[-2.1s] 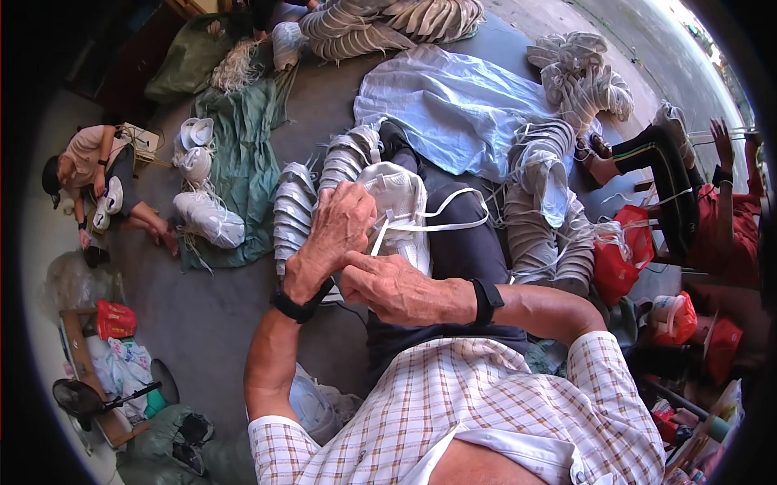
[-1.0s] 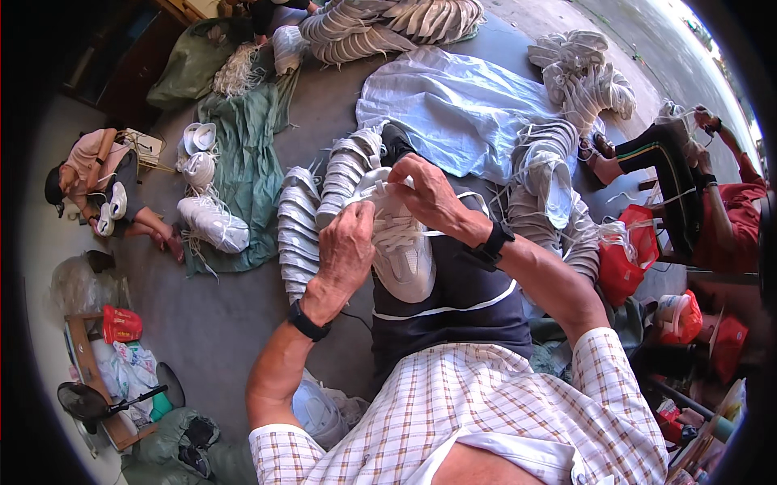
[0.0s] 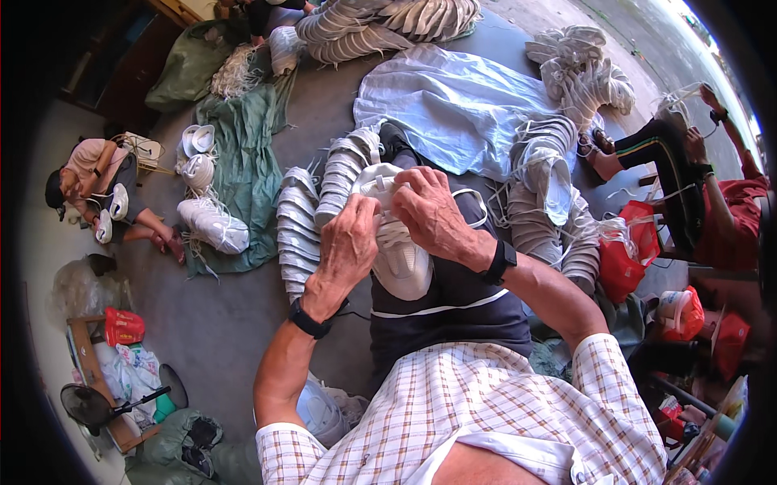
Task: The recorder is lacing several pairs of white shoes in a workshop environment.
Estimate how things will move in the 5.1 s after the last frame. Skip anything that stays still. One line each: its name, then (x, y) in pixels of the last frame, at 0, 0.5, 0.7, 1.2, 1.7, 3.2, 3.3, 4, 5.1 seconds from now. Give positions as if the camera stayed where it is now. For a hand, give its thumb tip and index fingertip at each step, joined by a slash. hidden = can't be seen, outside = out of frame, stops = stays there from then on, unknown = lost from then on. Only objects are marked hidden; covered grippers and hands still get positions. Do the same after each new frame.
flat white shoelace: (391, 223) (393, 225) (402, 225) (390, 222) (411, 217) (396, 217) stops
left hand: (379, 215)/(377, 213) (380, 217)/(378, 213) (374, 218)/(377, 211) (370, 214)/(368, 206) (371, 207)/(366, 208) (306, 206)/(304, 220) (283, 206)/(284, 220) (303, 222)/(298, 210) (369, 222)/(362, 222)
right hand: (399, 210)/(400, 203) (408, 213)/(405, 205) (438, 203)/(438, 188) (410, 215)/(400, 197) (575, 141)/(577, 139) (447, 216)/(449, 211) (450, 217)/(451, 212) (420, 214)/(413, 200) (418, 227)/(423, 222)

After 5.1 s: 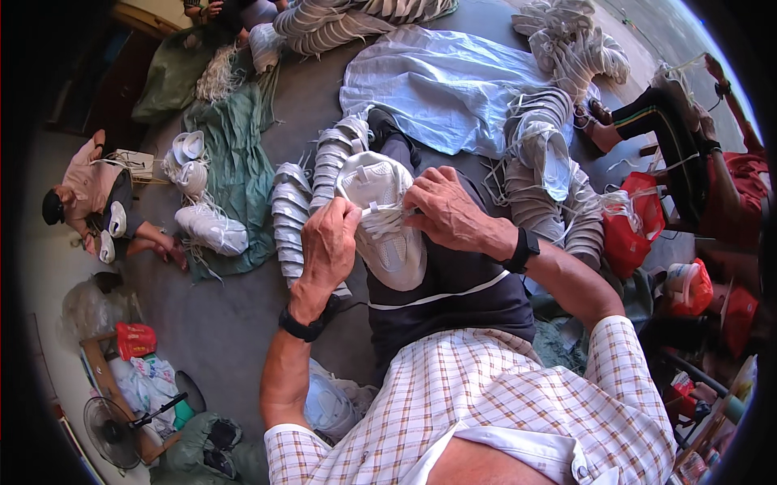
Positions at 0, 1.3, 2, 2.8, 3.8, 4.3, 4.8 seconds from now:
left hand: (356, 215)/(349, 215) (366, 205)/(359, 209) (366, 214)/(363, 210) (357, 208)/(354, 217) (363, 209)/(358, 199) (363, 215)/(361, 211) (364, 211)/(360, 209)
right hand: (407, 216)/(411, 210) (406, 175)/(398, 178) (393, 203)/(397, 199) (397, 223)/(404, 217) (435, 196)/(438, 193) (441, 188)/(445, 189) (475, 167)/(466, 161)

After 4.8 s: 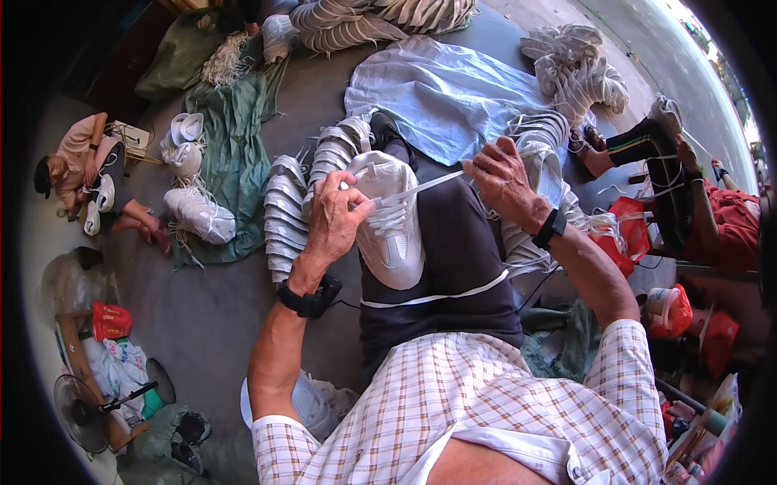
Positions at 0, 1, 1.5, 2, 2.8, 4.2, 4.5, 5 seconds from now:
flat white shoelace: (391, 202) (395, 201) (391, 204) (385, 203) (375, 208) (386, 206) stops
left hand: (368, 206)/(363, 203) (331, 216)/(340, 219) (315, 217)/(326, 214) (271, 246)/(279, 247) (210, 298)/(209, 297) (350, 207)/(354, 215) (356, 201)/(357, 210) (358, 212)/(363, 199)
right hand: (479, 175)/(472, 168) (570, 149)/(565, 142) (610, 152)/(604, 146) (461, 155)/(458, 156) (416, 202)/(422, 199) (418, 196)/(421, 194) (420, 194)/(421, 193) (417, 197)/(410, 187)

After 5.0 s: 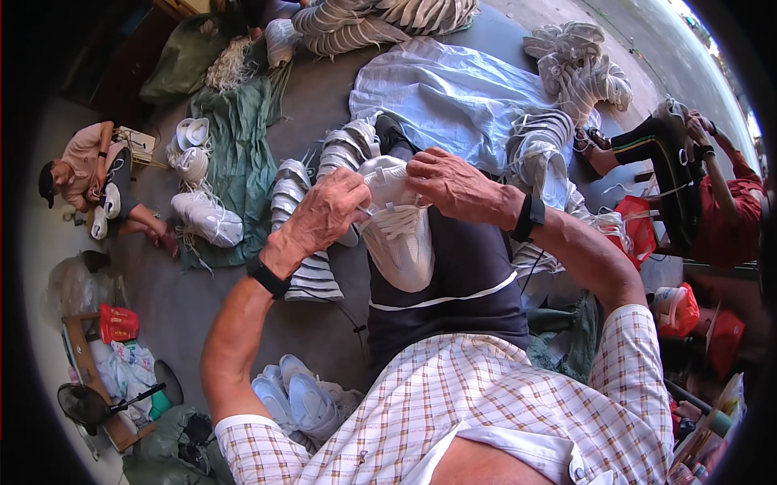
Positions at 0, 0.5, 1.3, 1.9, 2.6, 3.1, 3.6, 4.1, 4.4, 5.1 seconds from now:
flat white shoelace: (392, 215) (390, 218) (387, 221) (381, 215) (399, 199) (394, 201) (393, 203) (401, 198) (399, 203) (391, 204)
left hand: (361, 217)/(366, 204) (380, 198)/(377, 208) (364, 172)/(372, 176) (368, 175)/(373, 178) (364, 188)/(344, 176) (354, 221)/(355, 224) (340, 219)/(354, 223) (361, 196)/(357, 184) (381, 182)/(387, 168) (265, 201)/(260, 198)
right hand: (420, 201)/(412, 191) (408, 200)/(413, 197) (384, 204)/(378, 201) (397, 203)/(392, 196) (545, 128)/(546, 128) (536, 137)/(538, 138) (537, 145)/(539, 144) (502, 167)/(503, 164) (426, 211)/(431, 204) (444, 194)/(456, 199)

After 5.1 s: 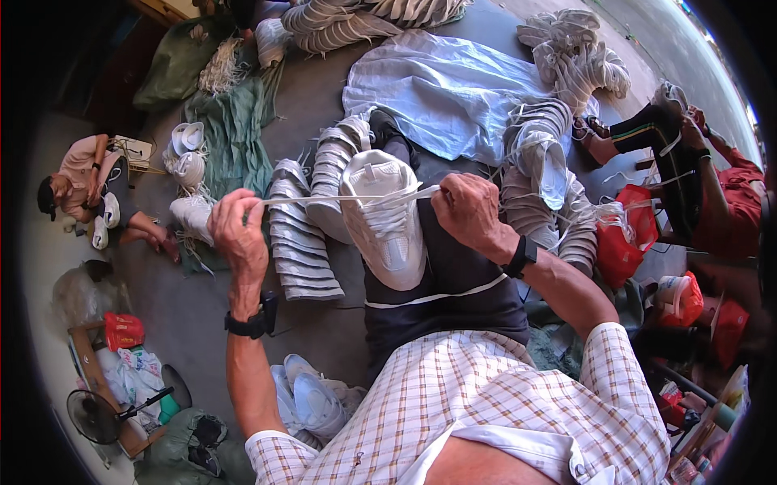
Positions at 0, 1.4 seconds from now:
left hand: (259, 204)/(254, 201) (367, 200)/(359, 198)
right hand: (440, 189)/(452, 194) (408, 196)/(413, 187)

